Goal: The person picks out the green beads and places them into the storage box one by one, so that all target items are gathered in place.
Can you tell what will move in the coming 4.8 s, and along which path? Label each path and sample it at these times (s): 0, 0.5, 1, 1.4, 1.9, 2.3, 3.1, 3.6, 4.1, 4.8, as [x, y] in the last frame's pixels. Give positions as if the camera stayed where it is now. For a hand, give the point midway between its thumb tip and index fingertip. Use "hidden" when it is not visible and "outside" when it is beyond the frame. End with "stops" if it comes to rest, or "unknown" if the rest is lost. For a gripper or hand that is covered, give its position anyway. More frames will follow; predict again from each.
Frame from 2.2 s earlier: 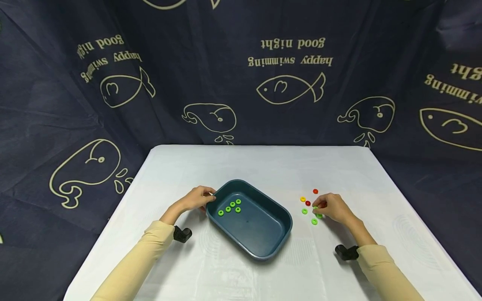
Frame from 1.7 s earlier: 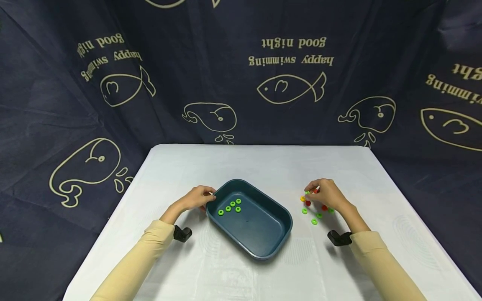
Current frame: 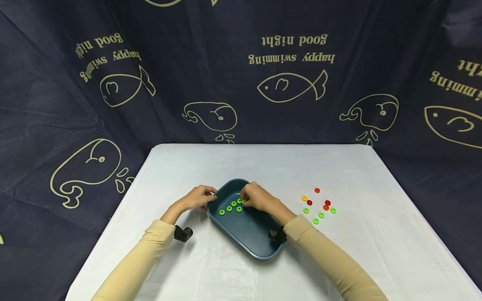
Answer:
right hand: [242, 204] [242, 207] [243, 208] [244, 201] [253, 186] [272, 177] [316, 174] [332, 192] [335, 206] [336, 213]

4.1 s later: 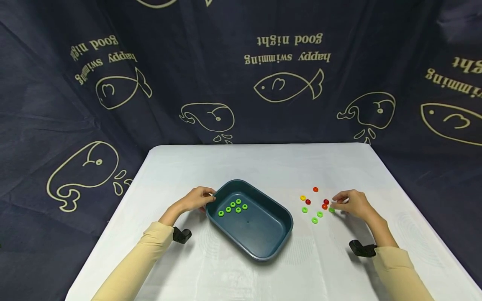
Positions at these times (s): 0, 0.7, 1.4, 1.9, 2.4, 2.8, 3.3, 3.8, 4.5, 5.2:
green ring bead: [331, 210] [332, 210] [332, 203] [323, 186] [298, 172] [279, 169] [256, 178] [234, 197] [232, 216] [233, 217]
right hand: [334, 205] [335, 212] [334, 206] [324, 189] [299, 175] [280, 172] [255, 181] [234, 201] [231, 219] [231, 212]

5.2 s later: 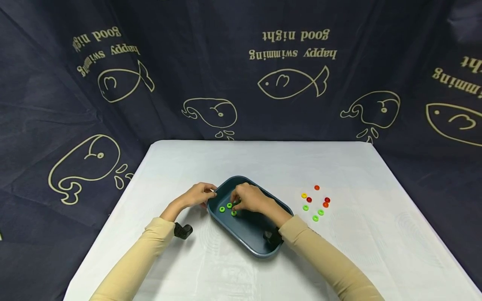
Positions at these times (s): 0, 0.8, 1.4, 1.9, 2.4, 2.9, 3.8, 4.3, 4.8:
green ring bead: [321, 212] [321, 212] [321, 212] [321, 212] [321, 212] [321, 211] [315, 193] [282, 176] [245, 186]
right hand: [232, 208] [256, 180] [288, 172] [312, 186] [321, 205] [322, 215] [316, 196] [281, 179] [244, 189]

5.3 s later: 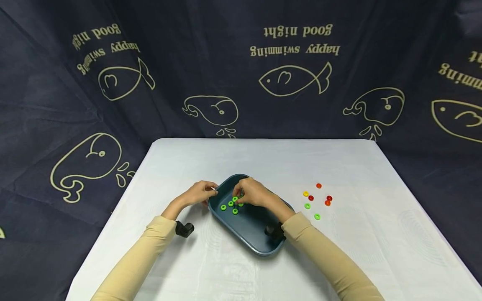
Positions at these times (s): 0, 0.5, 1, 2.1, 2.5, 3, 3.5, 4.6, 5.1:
green ring bead: [307, 206] [307, 206] [307, 206] [307, 206] [307, 206] [307, 206] [307, 206] [303, 188] [264, 175]
right hand: [234, 202] [236, 209] [236, 209] [255, 173] [283, 167] [305, 185] [310, 207] [303, 190] [264, 178]

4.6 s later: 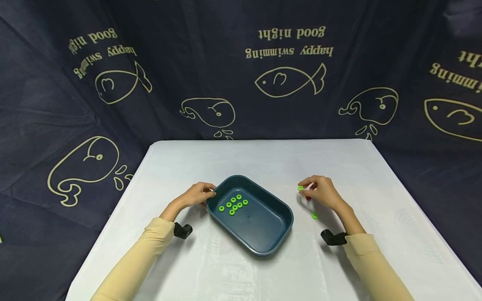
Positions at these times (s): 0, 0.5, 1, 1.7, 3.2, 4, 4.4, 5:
green ring bead: [300, 188] [261, 175] [232, 191] [226, 198] stops
right hand: [300, 190] [261, 178] [230, 193] [225, 201] [244, 169] [293, 172] [301, 193] [312, 218]

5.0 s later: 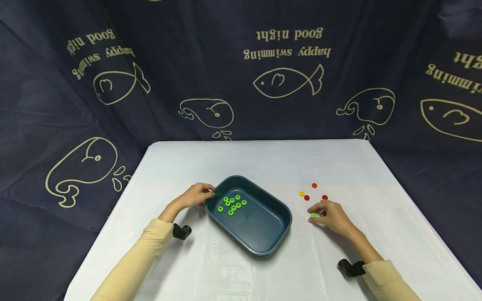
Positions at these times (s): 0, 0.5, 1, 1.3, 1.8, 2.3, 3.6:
green ring bead: [313, 215] [314, 215] [306, 195] [290, 180] [248, 173] [231, 184] [231, 195]
right hand: [310, 218] [313, 217] [306, 197] [287, 182] [245, 176] [228, 187] [228, 196]

